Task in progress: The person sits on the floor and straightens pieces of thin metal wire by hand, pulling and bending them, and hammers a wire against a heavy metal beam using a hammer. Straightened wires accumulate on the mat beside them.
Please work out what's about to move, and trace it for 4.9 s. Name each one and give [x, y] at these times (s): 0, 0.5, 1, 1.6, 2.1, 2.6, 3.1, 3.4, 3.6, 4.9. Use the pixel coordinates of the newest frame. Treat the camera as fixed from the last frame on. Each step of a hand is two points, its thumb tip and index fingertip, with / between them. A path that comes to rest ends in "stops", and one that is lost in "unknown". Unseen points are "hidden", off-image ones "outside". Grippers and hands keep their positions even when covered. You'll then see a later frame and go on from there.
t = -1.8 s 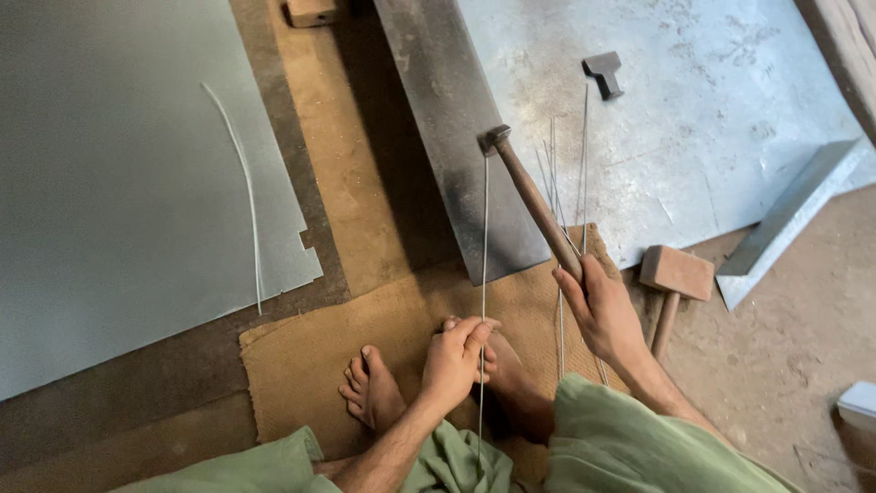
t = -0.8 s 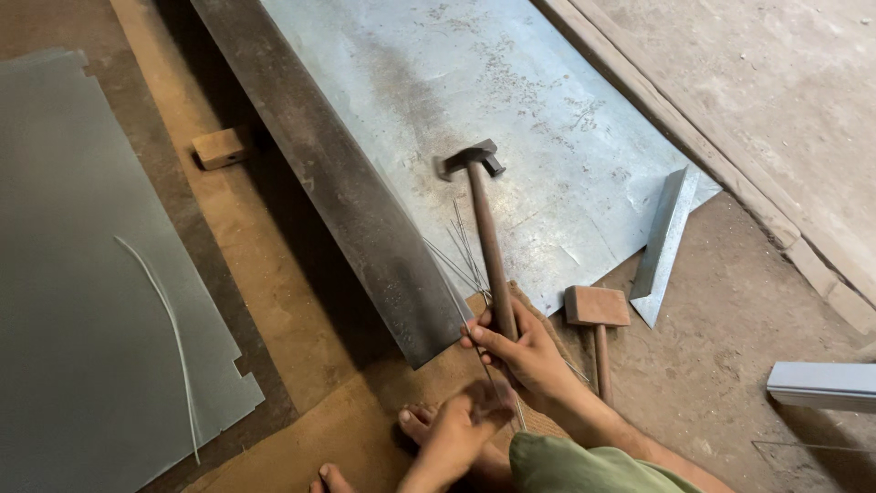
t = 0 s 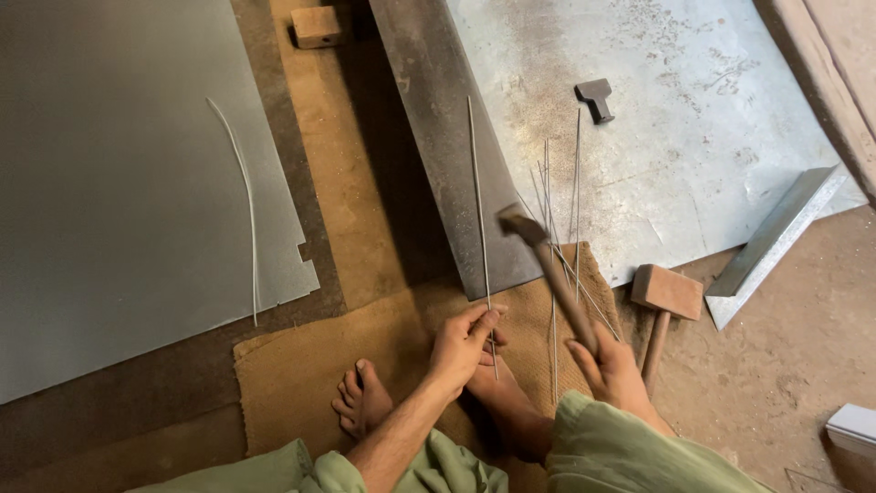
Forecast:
metal-headed hammer with wooden handle: [554, 278] [545, 241] [534, 200] [536, 209] [531, 249] [528, 263] [539, 274] [538, 293] [540, 289] [539, 236]
thin, nearly straight metal wire: [483, 240] [485, 261] [481, 270] [480, 263] [479, 222] [477, 213] [472, 186] [471, 185] [479, 173] [484, 177]
left hand: [495, 315]/[505, 312] [494, 338]/[504, 338] [489, 350]/[501, 348] [489, 343]/[491, 343] [489, 303]/[466, 289] [489, 324]/[476, 307] [488, 295]/[481, 301] [488, 295]/[484, 300] [492, 303]/[479, 308] [492, 294]/[486, 305]
right hand: [570, 341]/[580, 345] [558, 309]/[574, 320] [548, 269]/[558, 277] [549, 274]/[563, 288] [556, 316]/[572, 324] [553, 330]/[567, 345] [558, 340]/[578, 346] [567, 357]/[587, 361] [566, 351]/[580, 353] [557, 302]/[576, 309]

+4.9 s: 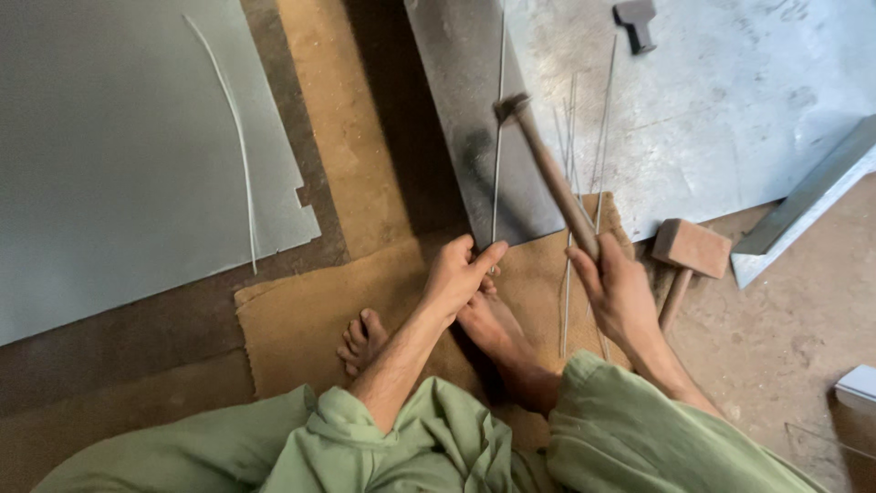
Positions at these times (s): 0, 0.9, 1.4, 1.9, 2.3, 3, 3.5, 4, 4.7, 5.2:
metal-headed hammer with wooden handle: [557, 185] [576, 251] [569, 256] [556, 202] [575, 198] [554, 248] [559, 264] [560, 189] [567, 257] [546, 251]
thin, nearly straight metal wire: [500, 116] [515, 116] [515, 114] [512, 119] [510, 125] [505, 126] [501, 129] [504, 139] [513, 135] [496, 200]
left hand: [503, 246]/[495, 256] [510, 242]/[496, 252] [504, 244]/[494, 257] [497, 260]/[500, 268] [496, 265]/[504, 271] [495, 261]/[503, 263] [495, 267]/[501, 258] [494, 270]/[499, 262] [496, 272]/[496, 270] [491, 338]/[491, 340]
right hand: [572, 256]/[591, 264] [593, 319]/[612, 327] [589, 327]/[609, 334] [576, 279]/[597, 283] [583, 277]/[600, 279] [580, 318]/[601, 324] [578, 324]/[594, 330] [573, 267]/[587, 278] [594, 326]/[612, 337] [572, 315]/[590, 314]

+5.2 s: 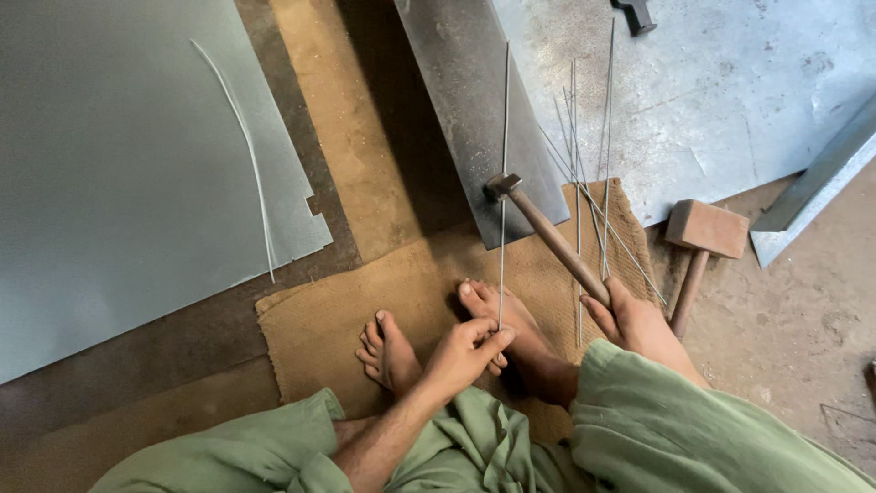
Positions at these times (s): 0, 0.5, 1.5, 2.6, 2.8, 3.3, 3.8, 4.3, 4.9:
metal-headed hammer with wooden handle: [557, 242] [563, 256] [572, 159] hidden hidden [579, 243] [593, 236] [624, 194] [595, 221]
thin, nearly straight metal wire: [504, 194] [506, 180] [499, 251] hidden hidden hidden hidden hidden hidden
thin curved metal wire: [252, 153] [252, 153] [252, 153] [283, 133] [404, 139] [510, 202] [537, 127] [539, 122] [533, 131]
left hand: [507, 332]/[508, 335] [508, 274]/[508, 260] [501, 318]/[505, 302] [278, 172]/[285, 171] [394, 194]/[392, 181] [484, 252]/[488, 244] [464, 235]/[466, 223] [467, 231]/[469, 223] [470, 238]/[475, 229]
right hand: [588, 305]/[607, 303] [598, 318]/[619, 322] [596, 236]/[605, 246] [356, 310]/[374, 301] [372, 297]/[391, 287] [561, 303]/[580, 298] [621, 318]/[635, 287] [624, 273]/[645, 237] [608, 290]/[623, 255]

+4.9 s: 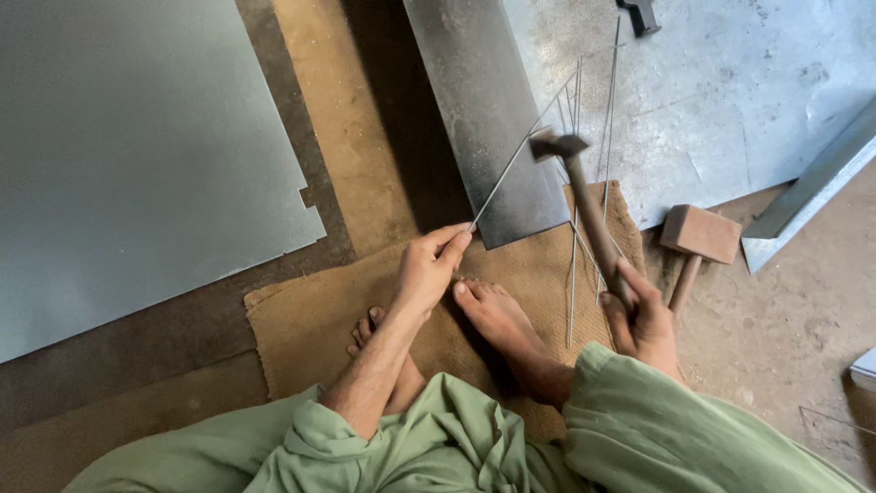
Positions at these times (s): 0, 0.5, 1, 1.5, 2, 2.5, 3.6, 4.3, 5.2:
metal-headed hammer with wooden handle: [593, 223] [564, 241] [564, 248] [592, 255] [563, 226] [563, 232] [599, 231] [665, 233] [573, 227]
thin curved metal wire: [534, 130] [532, 145] [492, 196] [495, 188] [473, 225] [439, 257] [415, 257] [400, 274] [413, 276]
left hand: [467, 237]/[471, 227] [452, 241]/[458, 230] [433, 266]/[434, 256] [447, 246]/[449, 239] [439, 269]/[441, 262] [427, 270]/[431, 268] [413, 263]/[413, 252] [402, 279]/[412, 262] [413, 280]/[419, 278]
right hand: [604, 292]/[620, 258] [595, 308]/[606, 273] [585, 317]/[596, 278] [607, 331]/[625, 296] [593, 300]/[607, 264] [579, 299]/[593, 254] [618, 313]/[636, 280] [655, 319]/[687, 285] [602, 305]/[611, 268]

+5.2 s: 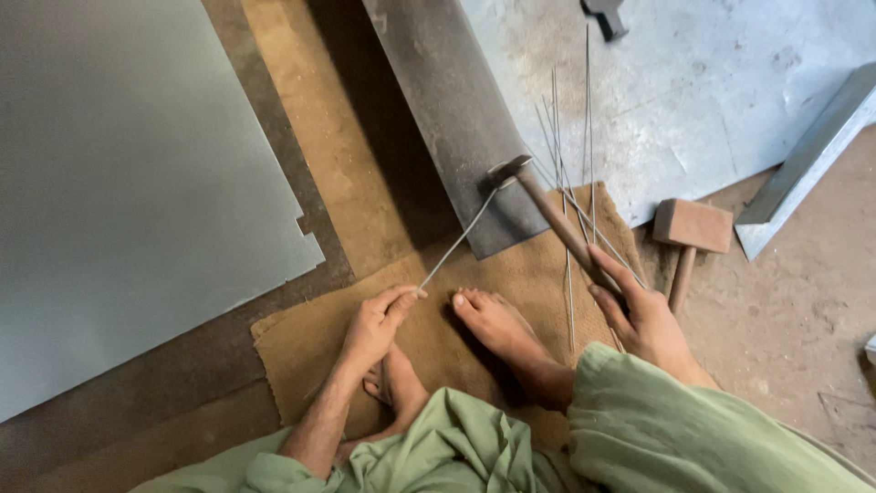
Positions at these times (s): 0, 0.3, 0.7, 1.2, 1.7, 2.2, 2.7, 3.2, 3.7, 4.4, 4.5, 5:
metal-headed hammer with wooden handle: [564, 230] [564, 236] [574, 220] [559, 231] [571, 221] [569, 209] [565, 214] [592, 201] [570, 227] [603, 216] [613, 230] [606, 231]
thin curved metal wire: [413, 292] [415, 293] [427, 279] [452, 261] [458, 264] [434, 272] [403, 266] [387, 279] [396, 282] [426, 277] [440, 269] [445, 261]
left hand: [413, 296]/[420, 293] [413, 298]/[420, 295] [425, 282]/[431, 279] [454, 256]/[467, 263] [459, 257]/[472, 262] [434, 268]/[445, 274] [400, 270]/[401, 264] [399, 277]/[396, 265] [404, 286]/[404, 272] [440, 271]/[437, 259] [452, 261]/[449, 251] [465, 244]/[462, 235]
right hand: [600, 305]/[605, 267] [608, 303]/[612, 266] [600, 304]/[610, 261] [588, 296]/[595, 256] [588, 287]/[600, 247] [579, 279]/[595, 237] [594, 280]/[614, 280] [606, 276]/[625, 280] [606, 289]/[624, 289] [612, 287]/[629, 295] [613, 291]/[626, 296] [611, 299]/[625, 302]

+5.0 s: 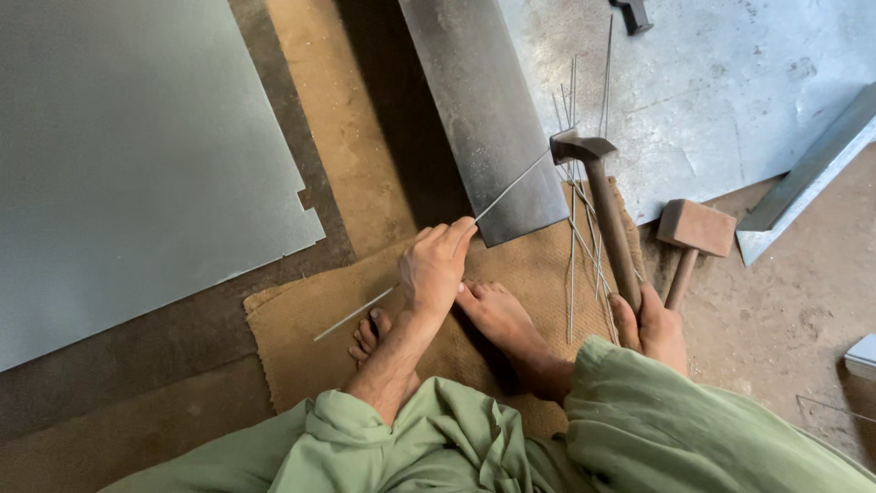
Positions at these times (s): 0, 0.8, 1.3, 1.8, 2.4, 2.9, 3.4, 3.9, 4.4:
metal-headed hammer with wooden handle: [610, 227] [584, 235] [580, 236] [591, 237] [571, 222] [592, 192] [620, 153] [597, 165] [597, 164]
thin curved metal wire: [449, 246] [452, 240] [450, 251] [431, 259] [408, 276] [431, 238] [466, 216] [500, 195] [501, 198]
left hand: [470, 231]/[467, 221] [471, 229]/[467, 221] [457, 246]/[460, 246] [430, 258]/[433, 254] [426, 269]/[425, 261] [531, 255]/[522, 248] [414, 286]/[392, 279] [512, 303]/[522, 299] [510, 325]/[515, 319]

